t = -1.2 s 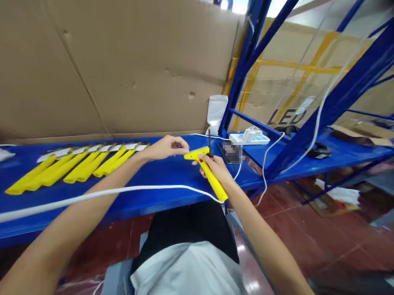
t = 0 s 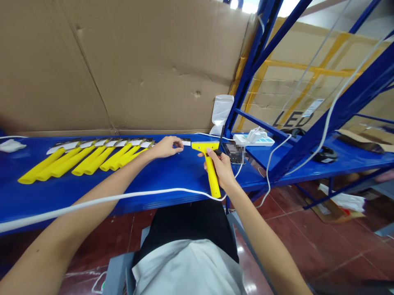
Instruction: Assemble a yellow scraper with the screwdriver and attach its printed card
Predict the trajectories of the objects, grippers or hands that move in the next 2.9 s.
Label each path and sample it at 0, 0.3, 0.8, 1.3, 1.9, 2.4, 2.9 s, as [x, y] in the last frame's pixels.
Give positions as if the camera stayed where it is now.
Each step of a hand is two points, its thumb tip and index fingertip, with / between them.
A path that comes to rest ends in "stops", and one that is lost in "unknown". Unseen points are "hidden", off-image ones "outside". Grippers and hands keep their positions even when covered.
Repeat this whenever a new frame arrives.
yellow scraper: [210, 166] [210, 166] [218, 161] [208, 166] [205, 172] [203, 174] hidden
red and black screwdriver: [218, 152] [218, 152] [226, 148] [215, 151] [207, 154] [203, 156] hidden
left hand: [184, 149]/[183, 149] [180, 153]/[179, 153] [184, 153]/[180, 152] [200, 141]/[194, 142] [205, 153]/[200, 151] [200, 158]/[196, 151] [197, 153]/[195, 147]
right hand: [205, 148]/[204, 154] [205, 149]/[205, 155] [213, 144]/[212, 151] [201, 149]/[201, 156] [194, 156]/[195, 161] [191, 161]/[192, 168] unknown

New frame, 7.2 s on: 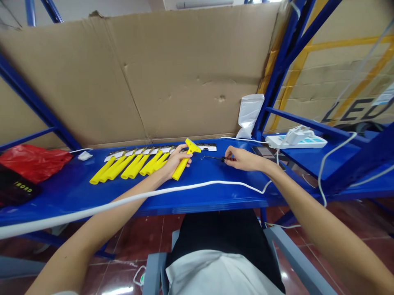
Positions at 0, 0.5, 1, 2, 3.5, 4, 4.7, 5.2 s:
yellow scraper: [185, 159] [186, 160] [200, 165] [201, 165] [201, 165] [201, 165] [205, 169] [205, 171]
red and black screwdriver: [230, 158] [235, 156] [256, 153] [271, 161] [274, 151] [278, 150] [291, 147] [272, 152]
left hand: [193, 155]/[189, 145] [194, 156]/[190, 147] [209, 163]/[208, 153] [211, 161]/[209, 152] [212, 162]/[210, 152] [211, 163]/[210, 153] [214, 168]/[215, 159] [213, 170]/[217, 163]
right hand: [226, 161]/[227, 158] [230, 157]/[232, 155] [249, 155]/[250, 154] [270, 166]/[264, 158] [268, 153]/[280, 144] [271, 152]/[286, 142] [290, 148]/[309, 138] [268, 154]/[285, 142]

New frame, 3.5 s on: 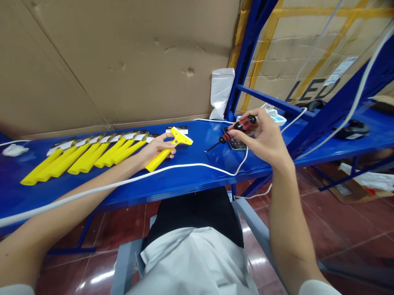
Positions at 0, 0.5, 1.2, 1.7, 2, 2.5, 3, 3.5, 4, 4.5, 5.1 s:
red and black screwdriver: [235, 130] [238, 128] [245, 123] [230, 130] [224, 132] stops
left hand: [177, 146]/[176, 136] [177, 148]/[177, 137] [179, 153]/[181, 143] [178, 154]/[184, 147] stops
right hand: [229, 133]/[240, 122] [231, 131]/[245, 120] [244, 125]/[262, 113] [225, 133]/[241, 119] [220, 135]/[236, 122] [220, 136]/[234, 123] stops

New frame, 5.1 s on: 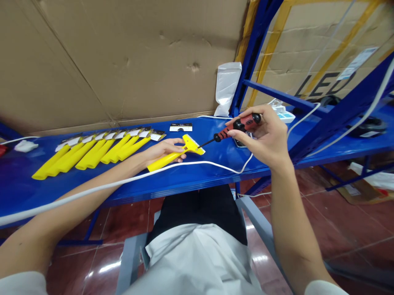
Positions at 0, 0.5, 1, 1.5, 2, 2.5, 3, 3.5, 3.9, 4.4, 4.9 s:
red and black screwdriver: [231, 129] [229, 131] [228, 132] [225, 134] [220, 133] [221, 133] [225, 132] [223, 130] [220, 130] [219, 130] [228, 129]
left hand: [186, 151]/[188, 144] [186, 151]/[188, 144] [186, 152]/[188, 144] [187, 152]/[189, 146] [190, 152]/[189, 145] [190, 150]/[190, 141] [195, 148]/[190, 141] [192, 146]/[188, 139] stops
right hand: [226, 134]/[240, 120] [225, 135]/[237, 121] [222, 138]/[235, 123] [217, 142]/[228, 125] [214, 145]/[218, 117] [214, 142]/[218, 117] [213, 143]/[224, 121] [214, 141]/[227, 117] [213, 139]/[222, 113] [216, 136]/[220, 114] [226, 136]/[229, 118]

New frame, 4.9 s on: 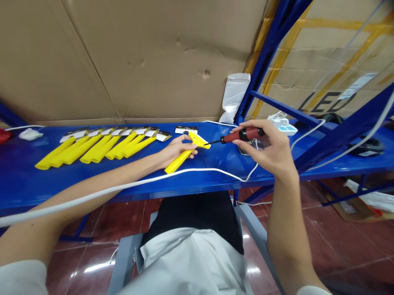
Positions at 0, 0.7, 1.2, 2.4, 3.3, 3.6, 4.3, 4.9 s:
right hand: [234, 143]/[239, 126] [239, 141]/[246, 128] [236, 144]/[242, 127] [231, 145]/[241, 130] [231, 145]/[243, 127] [232, 145]/[241, 128] [229, 147]/[242, 127] [225, 144]/[242, 125]

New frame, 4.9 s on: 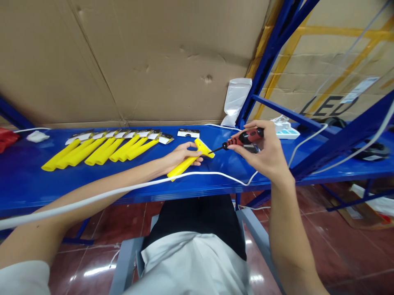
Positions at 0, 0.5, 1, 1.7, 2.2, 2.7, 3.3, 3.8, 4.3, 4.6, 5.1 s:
yellow scraper: [190, 159] [189, 160] [190, 159] [188, 145] [186, 145] [171, 140] [173, 143] stops
red and black screwdriver: [238, 140] [236, 140] [237, 139] [257, 145] [252, 144] [242, 140] [228, 134] [214, 143] [208, 144] stops
left hand: [204, 153]/[198, 147] [203, 153]/[198, 146] [204, 153]/[199, 147] [194, 145]/[194, 130] [194, 142]/[191, 130] [181, 134]/[175, 128] [182, 137]/[177, 131] stops
right hand: [228, 148]/[244, 129] [228, 148]/[242, 128] [225, 147]/[242, 124] [247, 148]/[251, 145] [243, 146]/[247, 145] unknown

